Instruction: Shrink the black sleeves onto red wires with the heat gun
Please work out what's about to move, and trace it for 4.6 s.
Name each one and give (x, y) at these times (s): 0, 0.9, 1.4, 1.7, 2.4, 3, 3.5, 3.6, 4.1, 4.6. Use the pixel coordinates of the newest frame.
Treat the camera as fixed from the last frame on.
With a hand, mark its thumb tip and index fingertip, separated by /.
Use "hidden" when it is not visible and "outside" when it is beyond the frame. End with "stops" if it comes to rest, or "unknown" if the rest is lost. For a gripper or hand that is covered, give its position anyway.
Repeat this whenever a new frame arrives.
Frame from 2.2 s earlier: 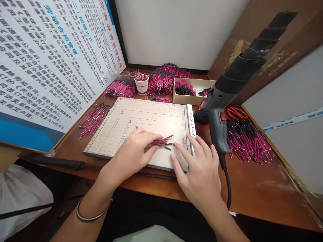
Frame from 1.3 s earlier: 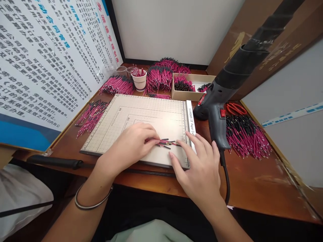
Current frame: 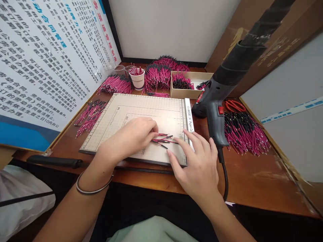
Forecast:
red wire with black sleeve: (158, 143) (156, 143) (156, 143) (157, 144) (158, 141) (158, 151) (155, 151) stops
red wire with black sleeve: hidden (164, 140) (164, 140) (164, 140) (164, 140) (164, 140) (164, 140) (171, 136) (173, 132) (163, 131)
left hand: (154, 131)/(153, 138) (92, 108)/(85, 113) (106, 106)/(104, 107) (154, 146)/(159, 137) (159, 140)/(163, 143) (157, 147)/(158, 151) (147, 139)/(148, 144) (147, 139)/(148, 144) (145, 131)/(148, 131) (159, 134)/(159, 132)
right hand: (171, 149)/(174, 140) (171, 149)/(175, 138) (176, 148)/(177, 143) (178, 149)/(177, 147) (173, 150)/(175, 143) (169, 163)/(173, 153) (177, 154)/(178, 140) (184, 143)/(181, 136) (185, 131)/(186, 135) (175, 128)/(175, 133)

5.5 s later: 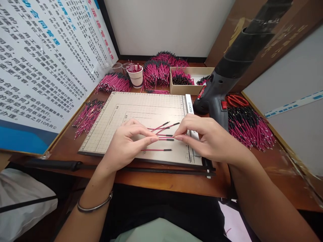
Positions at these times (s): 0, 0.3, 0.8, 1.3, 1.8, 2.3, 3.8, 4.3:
red wire with black sleeve: (157, 128) (157, 128) (157, 128) (157, 128) (157, 128) (157, 128) (156, 120) (159, 127)
left hand: (158, 135)/(158, 139) (152, 129)/(154, 133) (148, 132)/(151, 133) (150, 130)/(151, 133) (162, 133)/(165, 134) (159, 136)/(160, 141) (147, 120)/(146, 123) (161, 125)/(161, 129)
right hand: (175, 135)/(177, 143) (177, 133)/(176, 139) (167, 136)/(166, 139) (173, 126)/(172, 128) (171, 131)/(172, 135) (168, 136)/(170, 140) (170, 124)/(169, 126) (167, 126)/(165, 130)

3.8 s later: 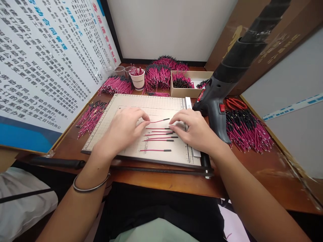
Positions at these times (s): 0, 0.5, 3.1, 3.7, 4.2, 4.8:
red wire with black sleeve: (155, 150) (155, 150) (157, 153) (159, 153) (161, 154) (162, 153)
red wire with black sleeve: (157, 121) (159, 128) stops
left hand: (148, 121)/(147, 124) (161, 127)/(161, 130) (162, 149)/(161, 156) (164, 150)/(162, 156) stops
right hand: (170, 126)/(169, 127) (167, 127)/(165, 131) (173, 175)/(176, 160) (172, 167)/(175, 157) (168, 172)/(174, 158) (173, 169)/(175, 157)

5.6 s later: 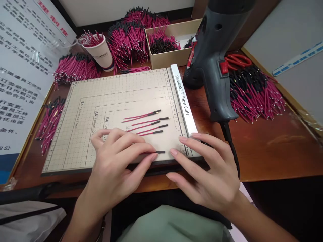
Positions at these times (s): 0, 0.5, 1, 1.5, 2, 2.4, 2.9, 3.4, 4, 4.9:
red wire with black sleeve: (146, 134) (146, 134) (146, 134) (146, 134) (146, 134) (146, 134) (146, 144) stops
left hand: (150, 148)/(152, 154) (149, 153)/(151, 156) (147, 151)/(149, 157) (148, 151)/(148, 158) (147, 152)/(149, 158) (145, 135)/(148, 138) (149, 139)/(149, 147) (150, 141)/(149, 149) (150, 141)/(148, 149) (152, 142)/(150, 148)
right hand: (171, 167)/(172, 152) (166, 193)/(170, 151) (165, 190)/(169, 156) (166, 190)/(168, 156) (165, 186)/(170, 155) (163, 175)/(172, 139) (165, 176)/(169, 146) (163, 177)/(168, 146) (165, 177)/(168, 146) (164, 170)/(168, 147)

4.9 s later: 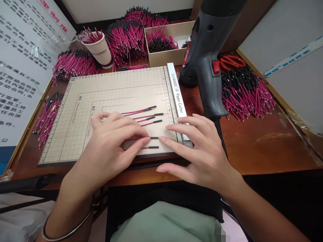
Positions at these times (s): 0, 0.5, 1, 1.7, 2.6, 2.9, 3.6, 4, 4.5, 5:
red wire with black sleeve: (147, 124) (147, 124) (148, 124) (141, 130) (143, 132) (143, 131) stops
left hand: (147, 135)/(144, 141) (133, 131)/(133, 137) (148, 120)/(147, 128) (142, 125)/(142, 134) (146, 128)/(145, 135) (146, 129)/(144, 136) (143, 119)/(141, 125) (144, 117)/(143, 125) (147, 118)/(145, 127) (145, 122)/(145, 131)
right hand: (158, 163)/(162, 140) (157, 164)/(163, 136) (155, 159)/(164, 126) (154, 163)/(161, 131) (154, 161)/(162, 133) (154, 163)/(163, 134) (154, 165)/(164, 129) (163, 154)/(160, 121) (173, 159)/(162, 125) (172, 159)/(159, 125)

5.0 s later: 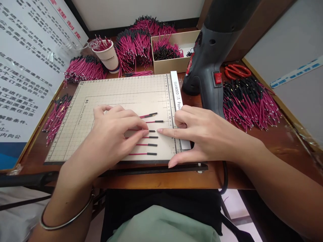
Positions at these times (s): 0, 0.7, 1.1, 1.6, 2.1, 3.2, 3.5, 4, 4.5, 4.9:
red wire with black sleeve: (150, 122) (150, 122) (150, 122) (150, 122) (150, 122) (150, 122) (150, 122) (144, 122) (141, 126) (139, 125)
left hand: (145, 128)/(145, 136) (145, 127)/(146, 136) (146, 127)/(146, 135) (147, 127)/(146, 134) (146, 128)/(146, 134) (148, 128)/(146, 136) (148, 125)/(144, 132) (148, 120)/(145, 129) (147, 122)/(145, 130) (139, 118)/(137, 124)
right hand: (168, 168)/(159, 132) (168, 168)/(159, 131) (168, 168)/(159, 132) (168, 166)/(159, 132) (167, 165)/(159, 132) (166, 162)/(163, 133) (165, 162)/(166, 132) (164, 152)/(164, 127) (163, 162)/(159, 127) (163, 168)/(156, 123)

